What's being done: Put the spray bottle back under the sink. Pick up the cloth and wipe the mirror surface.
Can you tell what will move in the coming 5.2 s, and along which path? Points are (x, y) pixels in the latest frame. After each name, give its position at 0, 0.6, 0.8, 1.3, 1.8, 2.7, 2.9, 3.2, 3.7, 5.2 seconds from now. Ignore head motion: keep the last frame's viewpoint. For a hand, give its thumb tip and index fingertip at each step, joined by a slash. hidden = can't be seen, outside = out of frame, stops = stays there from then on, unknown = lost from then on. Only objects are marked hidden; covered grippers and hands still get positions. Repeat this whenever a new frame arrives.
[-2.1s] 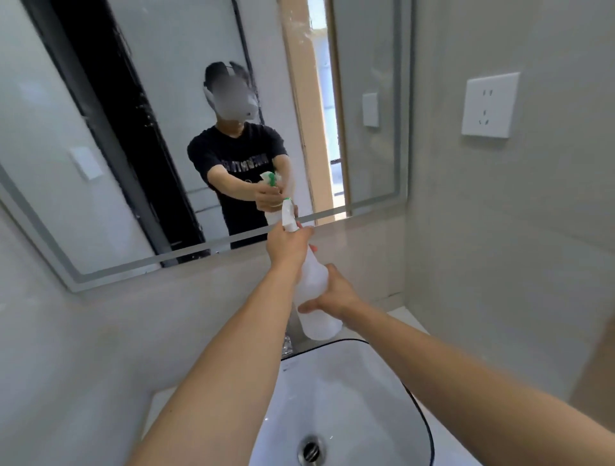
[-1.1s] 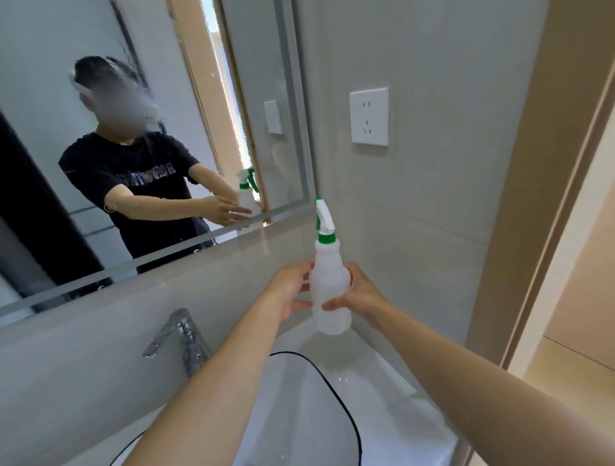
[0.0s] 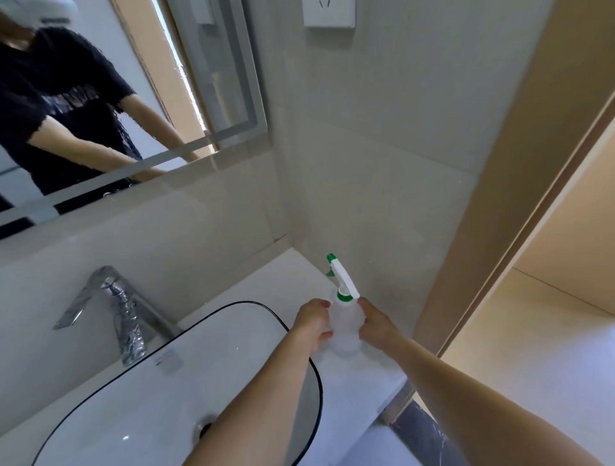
left hand: (320, 314)/(331, 304) (274, 246)/(277, 245) (217, 196)/(218, 188) outside unknown
right hand: (364, 332)/(353, 301) (358, 250)/(351, 250) (321, 209)/(318, 207) outside outside outside outside outside outside outside

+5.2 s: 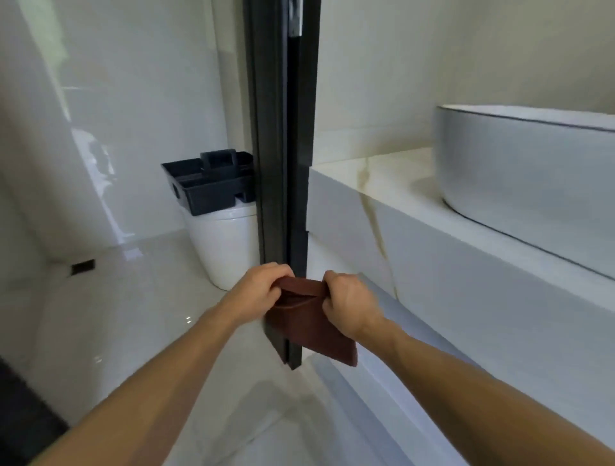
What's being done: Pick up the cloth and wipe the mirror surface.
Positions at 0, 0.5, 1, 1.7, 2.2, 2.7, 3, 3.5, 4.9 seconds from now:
folded brown cloth: (311, 317) outside outside outside outside outside outside outside outside
left hand: (271, 290)/(289, 286) outside outside outside outside unknown
right hand: (333, 295)/(331, 292) outside outside unknown

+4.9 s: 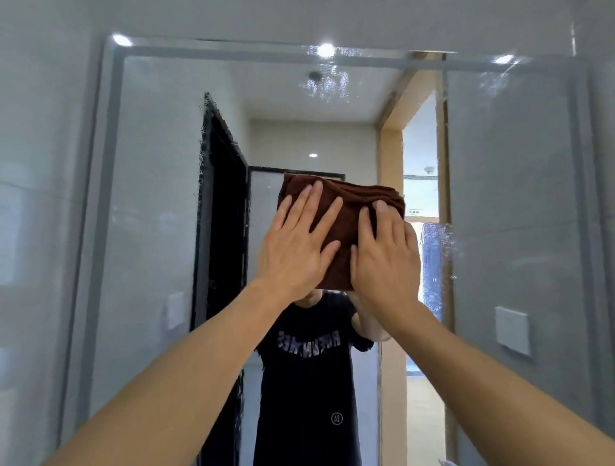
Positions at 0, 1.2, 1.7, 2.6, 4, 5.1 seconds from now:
folded brown cloth: (338, 233) (361, 192) (374, 191) (330, 117) (219, 140) (248, 78)
left hand: (335, 239)/(332, 197) (391, 195)/(362, 147) (400, 199)/(394, 159) (357, 120)/(340, 82) (254, 155)/(256, 113) (282, 63)/(248, 34)
right hand: (362, 246)/(371, 213) (436, 246)/(424, 217) (473, 180)/(474, 149) (459, 137)/(457, 103) (257, 85)/(261, 52) (318, 119)/(316, 82)

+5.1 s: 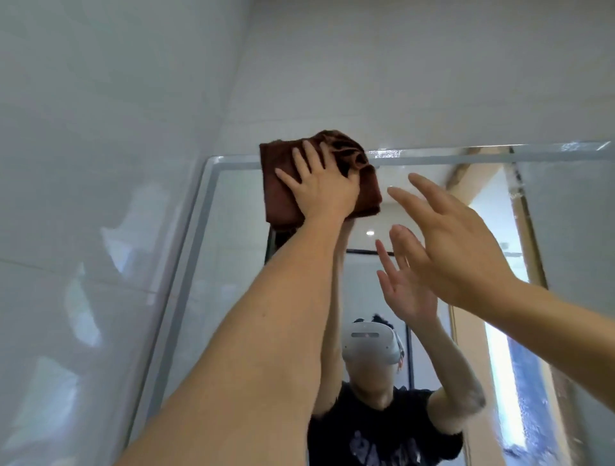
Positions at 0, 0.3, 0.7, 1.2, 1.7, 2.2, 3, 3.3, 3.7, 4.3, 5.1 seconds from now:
folded brown cloth: (319, 181) (347, 206) (293, 237) (240, 283) (209, 355) (199, 401) outside outside outside outside outside
left hand: (352, 167)/(321, 146) (374, 218)/(379, 182) (326, 224)/(296, 201) (272, 263)/(237, 247) (242, 335)/(215, 324) (231, 404)/(207, 361) outside/(218, 456) outside outside outside outside
right hand: (396, 223)/(391, 187) (398, 224)/(393, 191) (386, 243)/(385, 209) (334, 253)/(337, 219) (358, 276)/(358, 237) (337, 312)/(336, 264) (312, 372)/(306, 314) (271, 384)/(269, 326) (279, 460)/(279, 396) outside outside

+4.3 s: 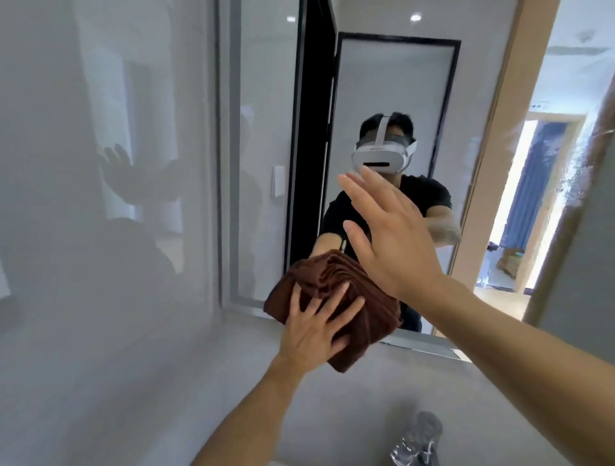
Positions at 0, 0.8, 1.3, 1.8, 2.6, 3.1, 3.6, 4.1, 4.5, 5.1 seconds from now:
folded brown cloth: (332, 307) (306, 273) (443, 238) (569, 173) (594, 96) (588, 7) outside outside outside outside
left hand: (351, 329)/(359, 293) (336, 272)/(307, 250) (481, 258)/(493, 217) (577, 216)/outside (503, 2)/outside outside outside outside outside outside
right hand: (348, 218)/(346, 175) (412, 258)/(403, 221) (538, 245)/(528, 199) outside (530, 83)/(590, 28) (509, 35)/outside outside outside outside outside

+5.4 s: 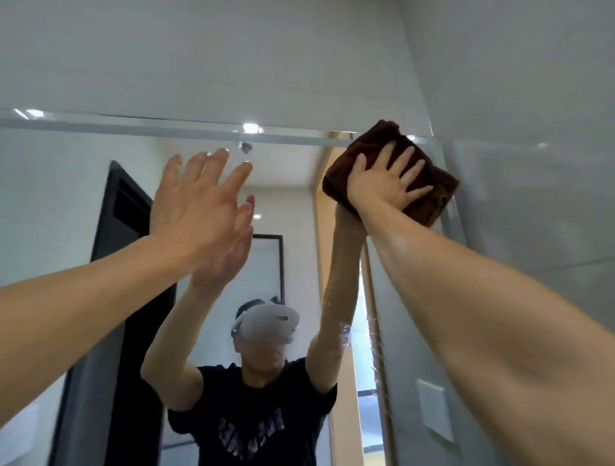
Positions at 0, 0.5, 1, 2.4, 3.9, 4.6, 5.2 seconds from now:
folded brown cloth: (390, 178) (416, 172) (417, 230) (403, 306) outside outside outside
left hand: (245, 199)/(242, 162) (278, 204)/(278, 171) (248, 199)/(248, 171) (264, 259)/(269, 220) outside outside outside
right hand: (362, 158)/(393, 145) (388, 156)/(409, 136) (385, 211)/(414, 190) (363, 292)/(393, 258) outside outside outside

